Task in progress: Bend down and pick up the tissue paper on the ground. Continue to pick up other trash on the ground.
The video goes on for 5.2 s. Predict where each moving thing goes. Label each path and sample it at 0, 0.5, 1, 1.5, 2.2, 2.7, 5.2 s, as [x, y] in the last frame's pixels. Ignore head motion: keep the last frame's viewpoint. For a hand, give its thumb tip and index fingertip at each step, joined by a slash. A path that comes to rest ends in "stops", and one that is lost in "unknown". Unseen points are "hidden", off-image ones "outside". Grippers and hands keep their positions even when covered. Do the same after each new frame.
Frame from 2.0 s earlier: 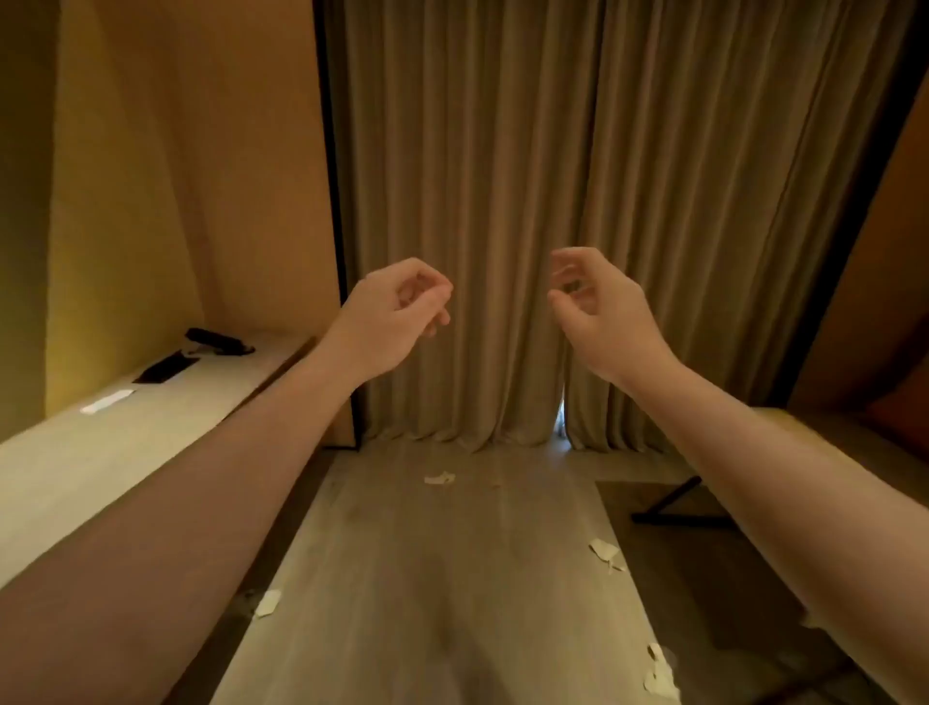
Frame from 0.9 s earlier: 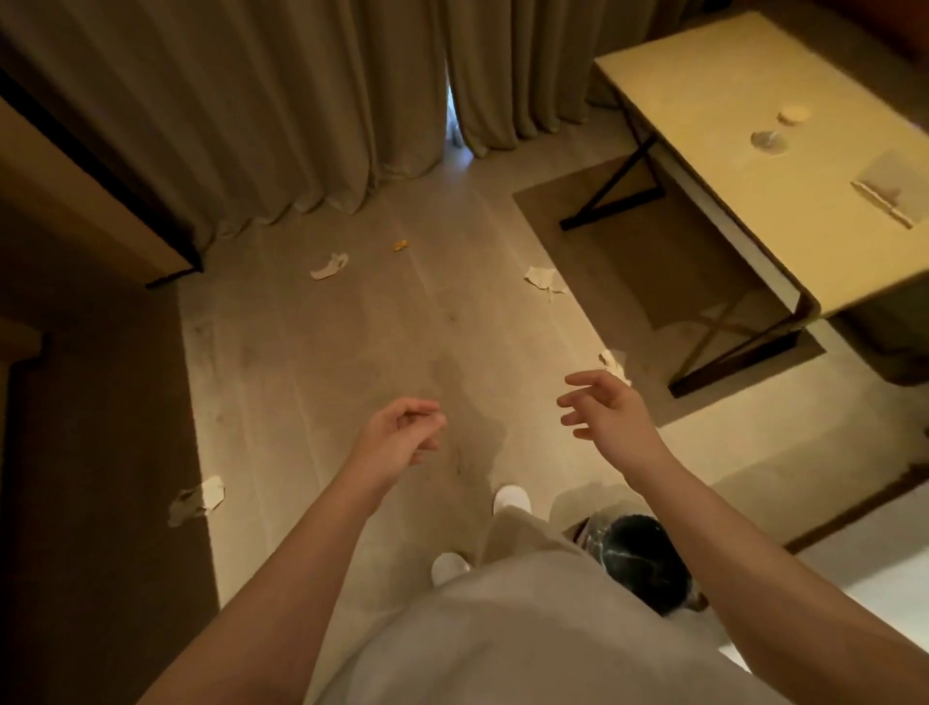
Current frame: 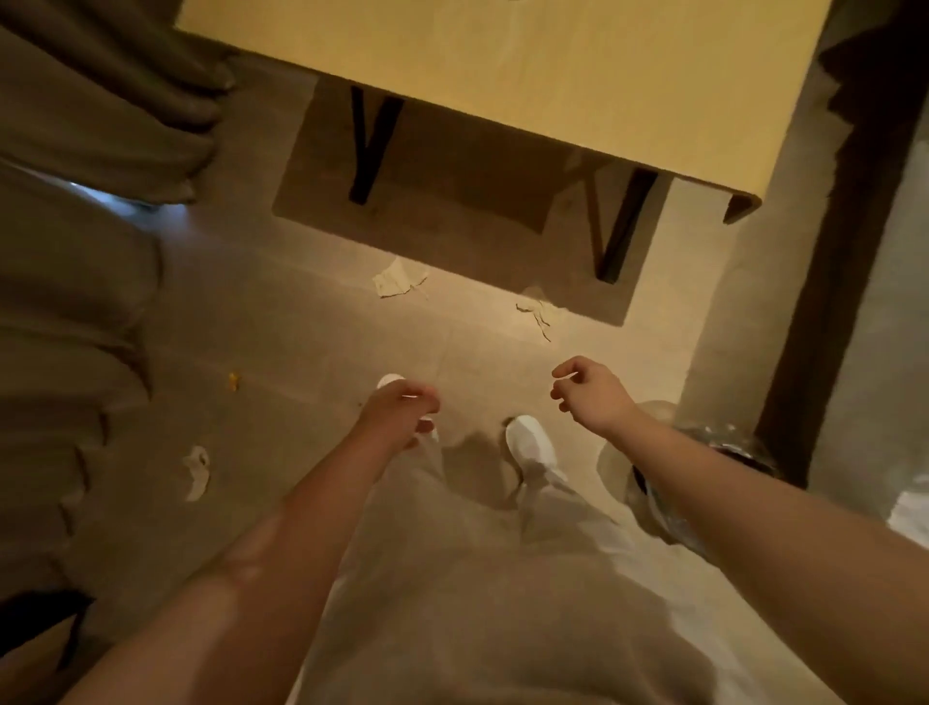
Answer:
crumpled beige tissue: [396, 279] [396, 279] [391, 278] [422, 304] [287, 399] [76, 523] [85, 548]
crumpled beige tissue: [540, 314] [540, 314] [544, 308] [506, 327] [374, 392] [131, 465] [132, 467]
twisted beige tissue scrap: [197, 472] [197, 472] [197, 472] [197, 472] [197, 472] [197, 472] [74, 548]
small yellow-orange wrapper: [234, 382] [234, 382] [234, 382] [234, 382] [234, 382] [234, 382] [97, 452]
left hand: [437, 397]/[438, 391] [425, 310]/[422, 305] [436, 285]/[418, 264] [420, 309]/[421, 311] [282, 422]/[287, 418] [80, 550]/[89, 542] [86, 543]/[103, 544]
right hand: [561, 385]/[551, 379] [501, 331]/[509, 321] [505, 310]/[523, 291] [507, 332]/[503, 327] [367, 402]/[363, 379] [119, 467]/[124, 470] [89, 464]/[113, 456]

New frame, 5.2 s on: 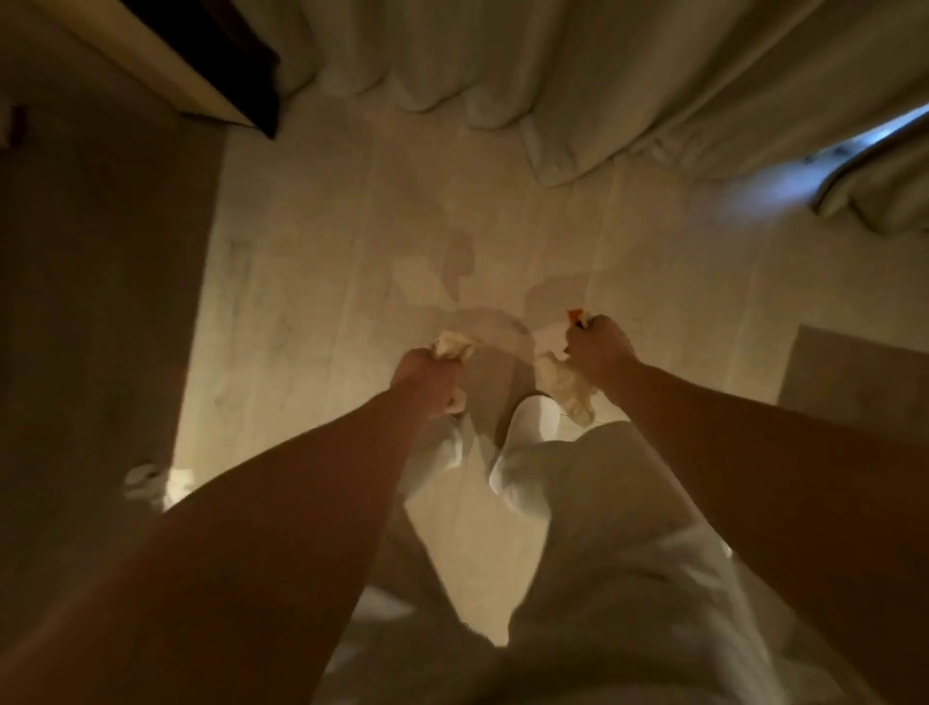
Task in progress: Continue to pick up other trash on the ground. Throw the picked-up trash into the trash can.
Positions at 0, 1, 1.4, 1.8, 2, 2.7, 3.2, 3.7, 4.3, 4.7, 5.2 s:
crumpled beige tissue: [453, 356] outside outside outside [50, 651] [179, 486] [177, 471] [116, 554] outside outside outside
crumpled beige tissue: [566, 387] outside outside [78, 641] [120, 567] [228, 409] [237, 407] [172, 466] outside outside outside
twisted beige tissue scrap: [453, 345] outside outside outside [57, 640] hidden hidden hidden hidden hidden hidden
small yellow-orange wrapper: [578, 317] outside outside [10, 630] [57, 557] [172, 387] [180, 377] [123, 441] hidden hidden hidden
crumpled beige tissue: [158, 484] [158, 484] [158, 484] [158, 484] [158, 484] [143, 481] [185, 467] [161, 554] outside outside outside
small red-orange wrapper: hidden [170, 384] [170, 384] [170, 384] [170, 384] hidden hidden [135, 433] outside outside outside
left hand: [463, 362]/[454, 367] outside outside outside [50, 642]/[70, 646] [154, 471]/[171, 494] [186, 472]/[179, 476] [105, 552]/[116, 553] outside outside outside
right hand: [572, 331]/[571, 340] outside outside [20, 641]/[56, 616] [68, 573]/[95, 543] [180, 389]/[188, 375] [191, 377]/[187, 363] [131, 446]/[153, 433] outside outside outside

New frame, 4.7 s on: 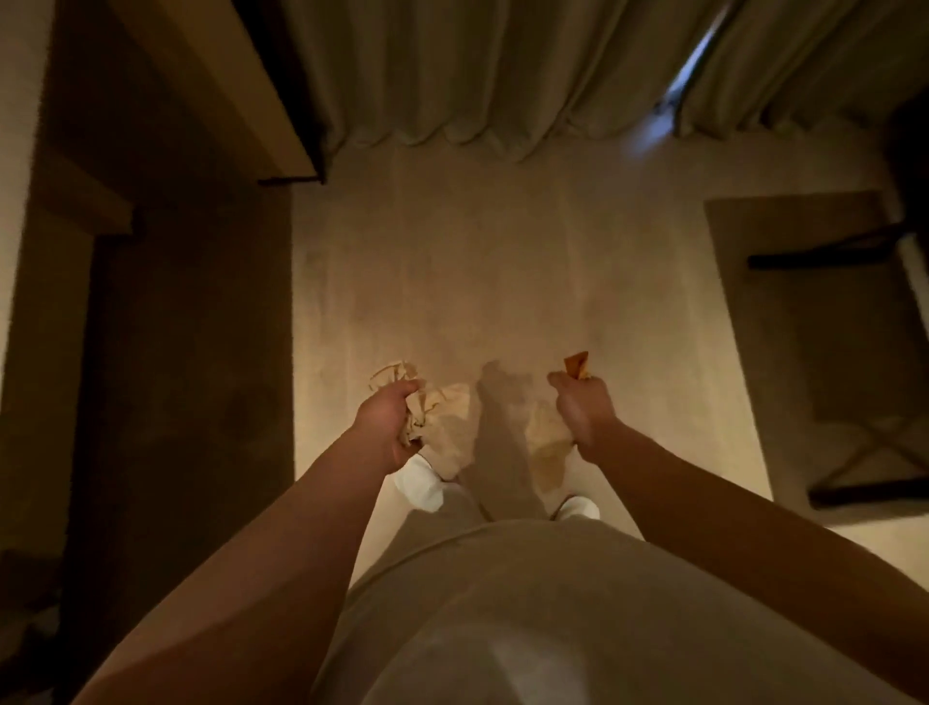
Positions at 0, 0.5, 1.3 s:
crumpled beige tissue: [418, 410] [743, 531] outside
crumpled beige tissue: [549, 443] [839, 681] outside
crumpled beige tissue: [447, 422] [768, 558] outside
small red-orange wrapper: [576, 363] outside outside
left hand: [423, 387]/[430, 387] [762, 525]/[764, 532] outside
right hand: [551, 380]/[557, 394] [891, 640]/[879, 655] outside

